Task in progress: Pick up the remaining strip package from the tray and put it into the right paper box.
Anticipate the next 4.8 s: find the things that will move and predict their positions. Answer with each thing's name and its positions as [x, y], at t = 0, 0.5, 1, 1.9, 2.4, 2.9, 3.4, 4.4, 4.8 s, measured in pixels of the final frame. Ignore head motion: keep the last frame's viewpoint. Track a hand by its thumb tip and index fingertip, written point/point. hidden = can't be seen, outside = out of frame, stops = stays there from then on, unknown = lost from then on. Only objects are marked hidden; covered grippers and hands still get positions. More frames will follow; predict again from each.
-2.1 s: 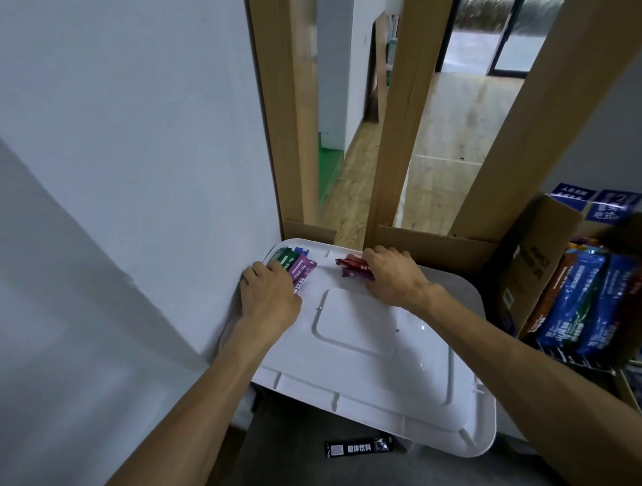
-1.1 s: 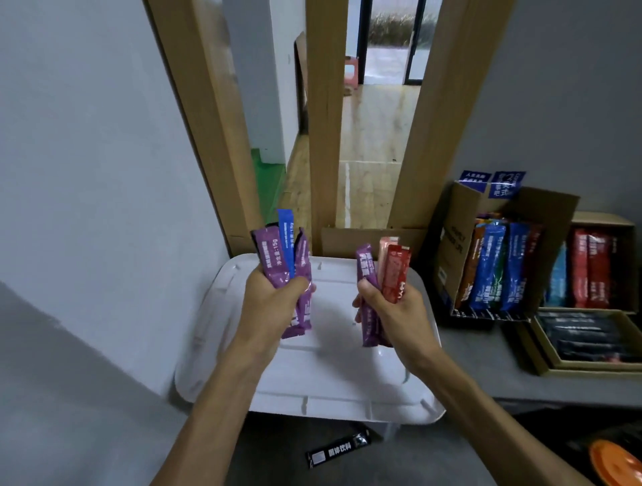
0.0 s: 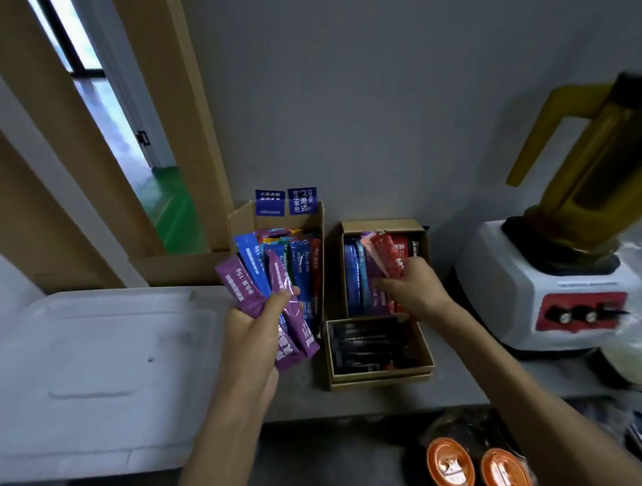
bunch of purple, blue and green strip packages: [269, 301] [267, 302] [288, 298] [308, 330] [291, 313] [293, 308] [322, 295] [324, 310] [324, 307]
bunch of red, pink and purple strip packages: [386, 263] [373, 263] [378, 280] [455, 232] [376, 239] [379, 253] [400, 311] [422, 220] [397, 233]
left hand: [288, 289]/[285, 282] [284, 297]/[269, 287] [309, 297]/[296, 282] [337, 314]/[317, 311] [318, 301]/[299, 297] [308, 289]/[301, 284] [338, 278]/[324, 271] [344, 294]/[340, 294] [344, 291]/[340, 291]
right hand: [375, 282]/[377, 273] [364, 280]/[375, 266] [348, 288]/[357, 282] [426, 240]/[430, 248] [359, 245]/[360, 249] [362, 263]/[364, 261] [368, 313]/[367, 314] [402, 232]/[407, 235] [382, 243]/[390, 234]

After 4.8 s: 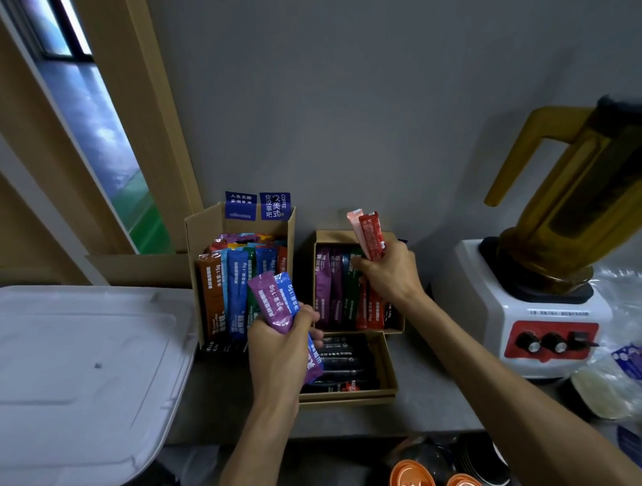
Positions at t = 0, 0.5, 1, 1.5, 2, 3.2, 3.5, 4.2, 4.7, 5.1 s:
bunch of purple, blue and green strip packages: [284, 321] [289, 318] [292, 303] [265, 319] [258, 325] [306, 304] [314, 287] [335, 284] [347, 288] [354, 287]
bunch of red, pink and purple strip packages: [371, 246] [363, 258] [376, 330] [398, 230] [357, 216] [380, 334] [431, 306] [398, 239] [400, 247] [384, 256]
left hand: [306, 306]/[302, 305] [304, 303]/[297, 297] [308, 285]/[298, 278] [287, 297]/[287, 297] [276, 295]/[275, 300] [305, 283]/[312, 279] [324, 285]/[332, 284] [356, 300]/[343, 287] [358, 295]/[354, 309] [347, 298]/[350, 264]
right hand: [355, 255]/[364, 246] [352, 268]/[352, 268] [344, 331]/[345, 327] [375, 241]/[379, 243] [354, 232]/[357, 234] [348, 334]/[350, 325] [401, 302]/[402, 297] [378, 248]/[379, 247] [373, 249]/[378, 249] [366, 263]/[373, 260]

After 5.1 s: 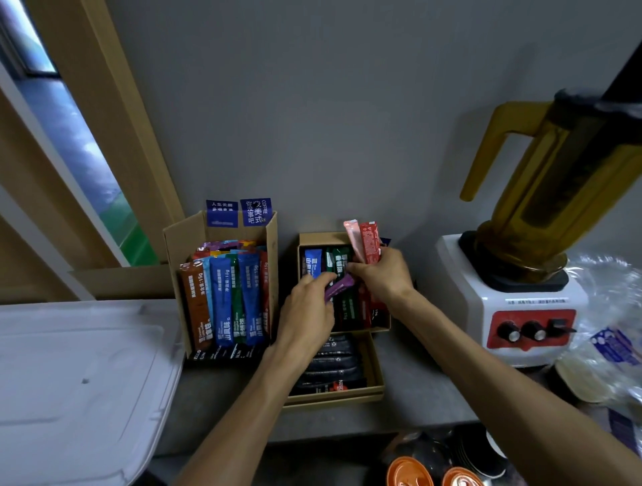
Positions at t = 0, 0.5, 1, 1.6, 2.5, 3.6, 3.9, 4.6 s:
bunch of purple, blue and green strip packages: [338, 288] [325, 274] [338, 268] [360, 289] hidden [381, 281] stops
bunch of red, pink and purple strip packages: [367, 256] [372, 262] [384, 311] [437, 287] [425, 336] [416, 282] [420, 295] [398, 299]
left hand: [332, 299]/[333, 265] [333, 284]/[329, 274] [331, 252]/[339, 251] [369, 285]/[357, 291] [380, 307]/[376, 295] [376, 287]/[371, 277] [376, 309]/[377, 258] [369, 253]/[366, 249]
right hand: [349, 263]/[356, 259] [354, 271]/[357, 267] [353, 309]/[356, 301] [411, 280]/[412, 280] [407, 343]/[409, 345] [400, 286]/[401, 285] [402, 291]/[399, 296] [384, 292]/[372, 288]

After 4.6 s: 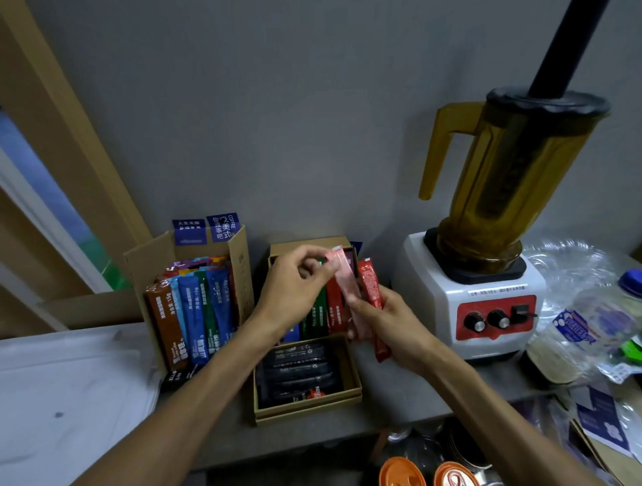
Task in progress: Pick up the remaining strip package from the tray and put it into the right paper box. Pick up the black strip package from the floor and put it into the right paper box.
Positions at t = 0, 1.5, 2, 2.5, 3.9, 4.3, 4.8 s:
bunch of red, pink and purple strip packages: [365, 301] [384, 283] [374, 289] [333, 280] [325, 290] stops
left hand: [332, 259]/[330, 254] [331, 272]/[327, 270] [341, 313]/[330, 263] [301, 253]/[303, 251] [331, 315]/[317, 260] [245, 355]/[245, 326] outside
right hand: [351, 295]/[341, 293] [366, 268]/[363, 278] [377, 276]/[366, 269] [339, 296]/[342, 271] [328, 306]/[342, 307] [318, 352]/[322, 352] outside

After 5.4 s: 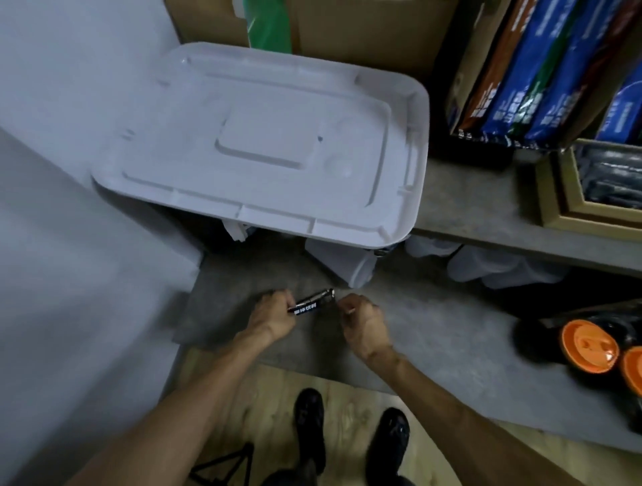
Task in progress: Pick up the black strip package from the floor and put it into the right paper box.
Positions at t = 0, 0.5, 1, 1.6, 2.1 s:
black strip package: [310, 303] [517, 296] outside outside outside
left hand: [292, 315]/[295, 310] [537, 215]/[538, 252] outside outside outside
right hand: [349, 319]/[341, 312] [511, 322]/[496, 342] outside outside outside

